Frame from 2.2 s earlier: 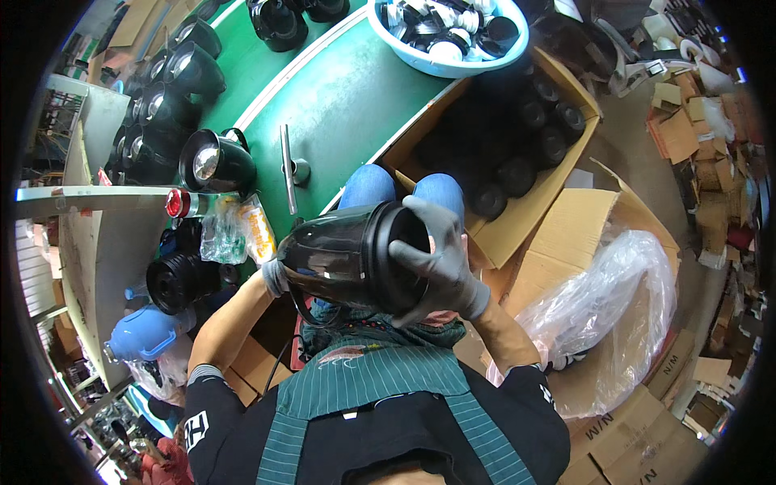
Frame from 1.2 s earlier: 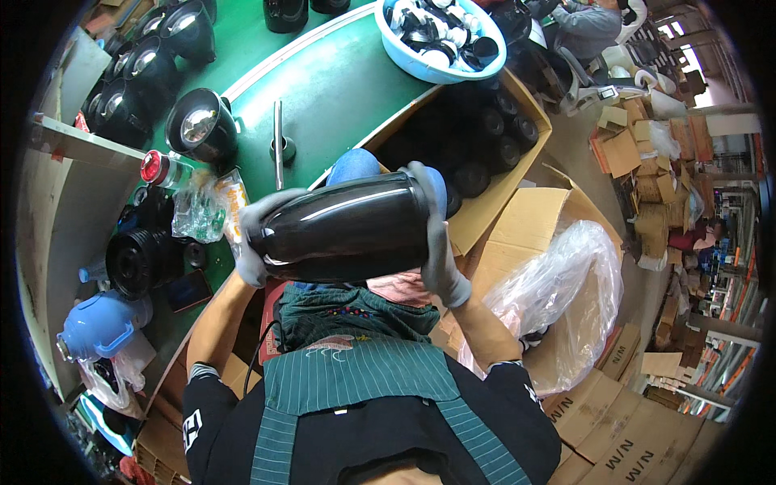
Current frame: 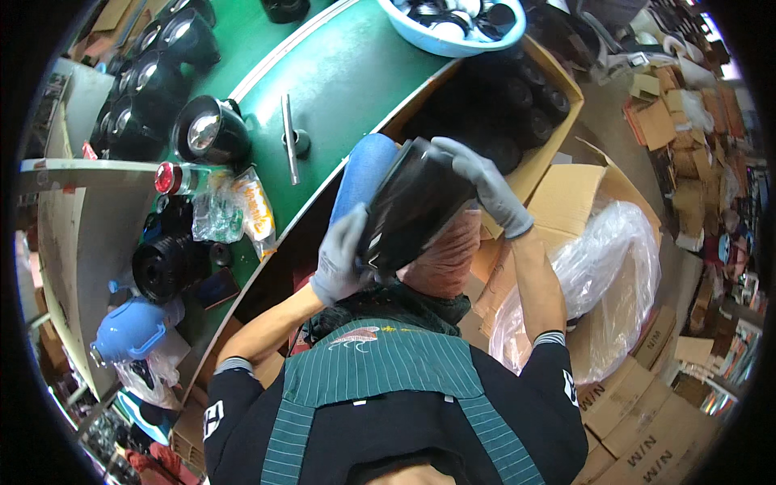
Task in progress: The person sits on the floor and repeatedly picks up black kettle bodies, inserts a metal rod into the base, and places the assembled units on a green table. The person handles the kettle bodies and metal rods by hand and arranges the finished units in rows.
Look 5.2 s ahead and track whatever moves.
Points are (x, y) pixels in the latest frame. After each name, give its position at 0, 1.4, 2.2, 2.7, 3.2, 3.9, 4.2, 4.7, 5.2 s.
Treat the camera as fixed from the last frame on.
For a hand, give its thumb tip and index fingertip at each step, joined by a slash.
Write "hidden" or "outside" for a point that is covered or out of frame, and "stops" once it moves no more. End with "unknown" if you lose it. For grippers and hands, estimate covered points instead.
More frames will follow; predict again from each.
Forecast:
black kettle body: (410, 209) (387, 266) (387, 266) (387, 266) (387, 266) (378, 150) (269, 29) (254, 16) (254, 16)
black kettle body: (192, 0) (192, 0) (192, 0) (192, 0) (192, 0) (192, 0) (192, 0) outside outside
metal T-handle wrench: (291, 141) (392, 211) (389, 231) (406, 243) (379, 162) (303, 138) stops
round black base cap: (446, 160) (421, 236) (382, 256) (384, 253) (392, 248) (436, 118) hidden hidden hidden
left hand: (371, 254)/(368, 212) (424, 244)/(417, 180) (387, 172)/(381, 191) (471, 204)/(458, 211) (339, 129)/(351, 161) (345, 226)/(328, 182) (270, 53)/(249, 25) outside outside
right hand: (451, 165)/(433, 142) (351, 177)/(335, 166) (442, 282)/(453, 277) (363, 337)/(371, 328) (416, 281)/(444, 200) (453, 129)/(417, 124) (351, 75)/(354, 68) (353, 100)/(365, 70) (347, 99)/(359, 70)

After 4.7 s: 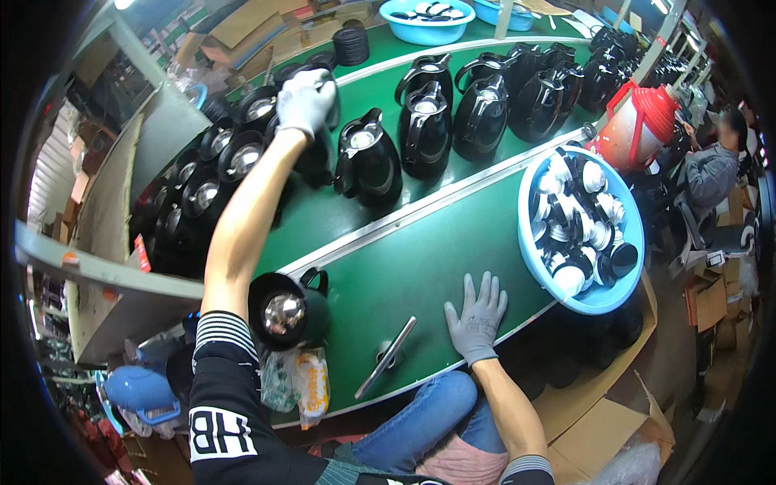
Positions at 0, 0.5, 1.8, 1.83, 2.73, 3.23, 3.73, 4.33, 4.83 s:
black kettle body: (315, 87) (308, 50) (436, 449) (424, 438) (401, 405) (411, 460) outside outside (420, 459)
round black base cap: hidden hidden hidden hidden (579, 363) (476, 460) outside outside (499, 440)
left hand: (329, 89)/(325, 79) (297, 65)/(296, 52) (401, 428)/(412, 408) (391, 415)/(398, 394) (372, 407)/(388, 398) (391, 428)/(415, 421) (384, 435)/(409, 432) (396, 424)/(418, 426) (375, 417)/(400, 414)
right hand: (447, 306)/(469, 277) (441, 303)/(463, 274) (503, 460)/(499, 452) (514, 442)/(504, 438) (562, 373)/(583, 363) outside/(478, 472) outside outside outside/(539, 466)

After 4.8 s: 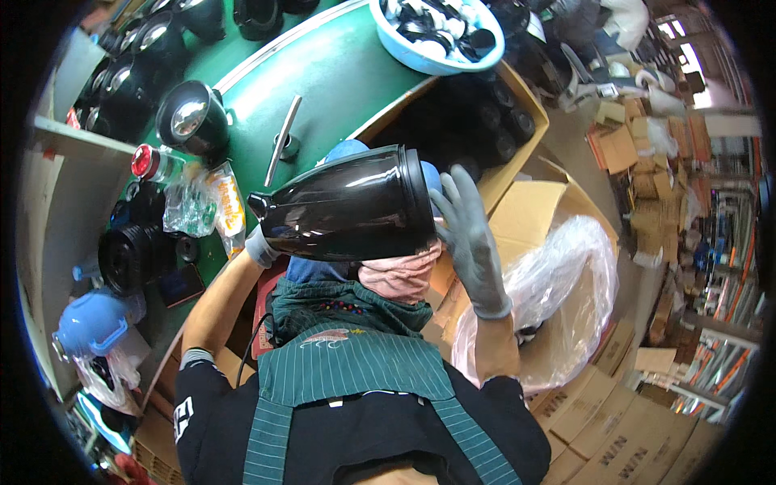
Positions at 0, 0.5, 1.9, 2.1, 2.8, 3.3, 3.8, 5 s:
black kettle body: (339, 209) (337, 219) (357, 213) (356, 219) (363, 225) (349, 241) (335, 235) (348, 285)
round black base cap: (418, 200) (433, 221) (443, 208) (452, 222) (434, 222) (417, 239) (416, 227) (376, 219)
left hand: (290, 206)/(313, 198) (294, 209)/(307, 203) (309, 200)/(313, 169) (311, 190)/(318, 159) (315, 213)/(328, 181) (298, 237)/(304, 205) (284, 220)/(284, 191) (297, 146)/(287, 124)
right hand: (485, 240)/(459, 170) (450, 255)/(435, 184) (455, 191)/(437, 153) (468, 210)/(445, 163) (435, 185)/(402, 181) (408, 206)/(393, 199) (419, 221)/(409, 175) (395, 210)/(398, 177)

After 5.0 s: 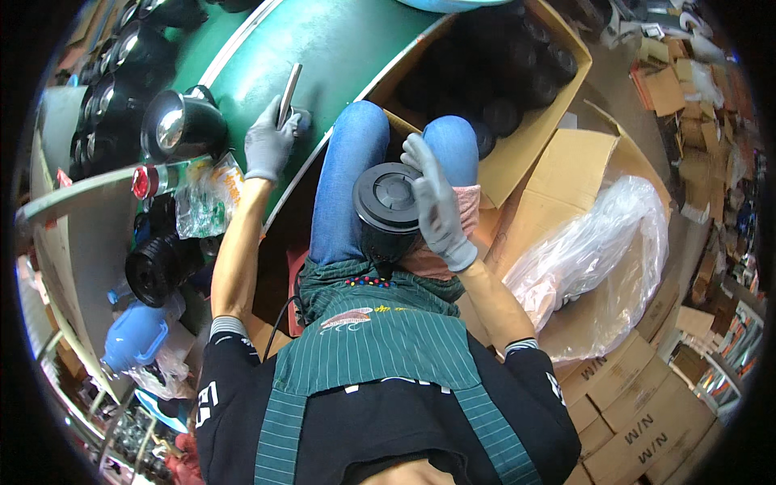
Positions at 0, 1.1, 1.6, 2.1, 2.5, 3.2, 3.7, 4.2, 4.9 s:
metal T-handle wrench: (290, 109) (375, 223) (384, 216) (406, 223) (383, 272) (350, 210) (357, 215) (373, 243) (398, 211)
round black base cap: (392, 196) (392, 196) (377, 249) (377, 238) (375, 242) (375, 242) (375, 242) (371, 260) (387, 245)
left hand: (300, 118)/(285, 96) (311, 189)/(306, 144) (398, 136)/(403, 162) (488, 167)/(484, 177) (333, 154)/(333, 138) (369, 231)/(322, 235) (374, 238)/(323, 236) (359, 248)/(331, 227) (382, 220)/(353, 191)
right hand: (411, 188)/(416, 141) (436, 165)/(423, 176) (420, 305)/(440, 295) (362, 323)/(357, 309) (460, 134)/(377, 125) (439, 123)/(386, 104) (372, 133)/(356, 142) (452, 213)/(451, 243) (459, 244)/(457, 196)

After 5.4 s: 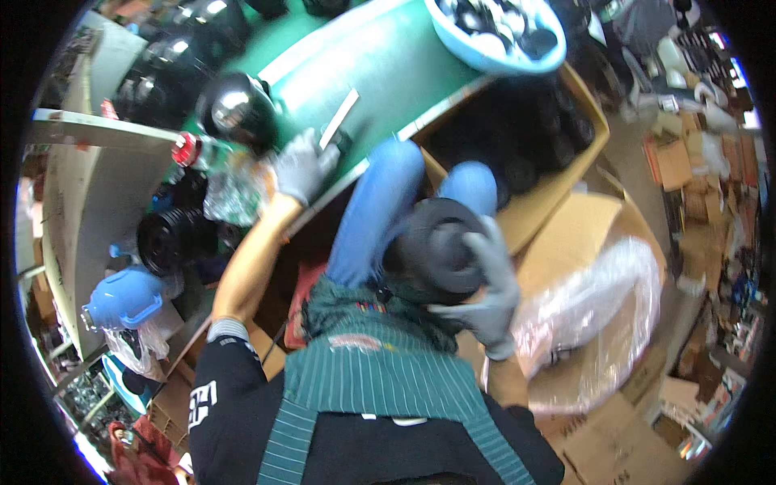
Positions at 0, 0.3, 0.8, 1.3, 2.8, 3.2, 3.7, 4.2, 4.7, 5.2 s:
black kettle body: (427, 255) (406, 123) outside outside stops
black kettle body: hidden outside outside outside (356, 206) (332, 225) (362, 191) (382, 238) (384, 242) (390, 259)
round black base cap: (446, 246) (463, 94) hidden hidden hidden hidden hidden hidden hidden hidden
round black base cap: hidden hidden hidden hidden hidden hidden (510, 164) (462, 251) (471, 259) (477, 280)
left hand: (335, 148)/(312, 135) (362, 172)/(352, 143) (334, 6)/outside outside (314, 177)/(329, 168) (311, 202)/(329, 199) (339, 183)/(361, 183) (341, 205)/(367, 209) (339, 218)/(364, 210) (359, 230)/(380, 217)
right hand: (432, 304)/(472, 230) (478, 109)/(439, 100) (399, 94)/(423, 67) (399, 96)/(423, 69) (490, 200)/(475, 189) (474, 203)/(509, 195) (482, 174)/(516, 158) (423, 322)/(468, 225) (478, 313)/(476, 213) (443, 343)/(484, 254)

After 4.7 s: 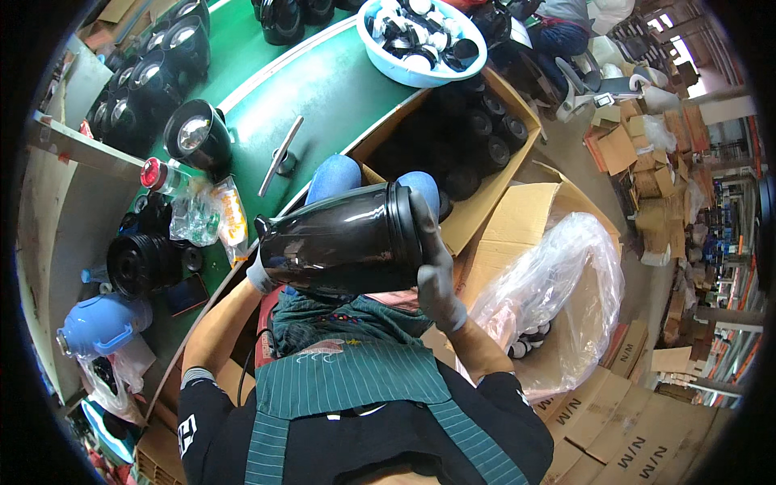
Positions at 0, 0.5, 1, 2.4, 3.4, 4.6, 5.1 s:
black kettle body: (333, 240) (340, 258) (348, 226) (346, 258) (380, 230) (358, 296) (358, 296)
metal T-handle wrench: (281, 158) (281, 158) (281, 158) (281, 158) (281, 158) (371, 233) (368, 250)
round black base cap: (409, 233) (417, 246) (434, 211) (419, 247) (431, 194) (396, 253) (359, 268)
left hand: (292, 233)/(314, 224) (312, 243)/(330, 229) (299, 220)/(301, 182) (299, 242)/(313, 225) (340, 243)/(333, 212) (395, 281)/(395, 210) (401, 178)/(411, 205)
right hand: (422, 275)/(409, 197) (398, 316)/(418, 223) (434, 188)/(412, 163) (405, 227)/(395, 204) (438, 188)/(411, 173) (369, 197)/(371, 176) (369, 343)/(392, 333)

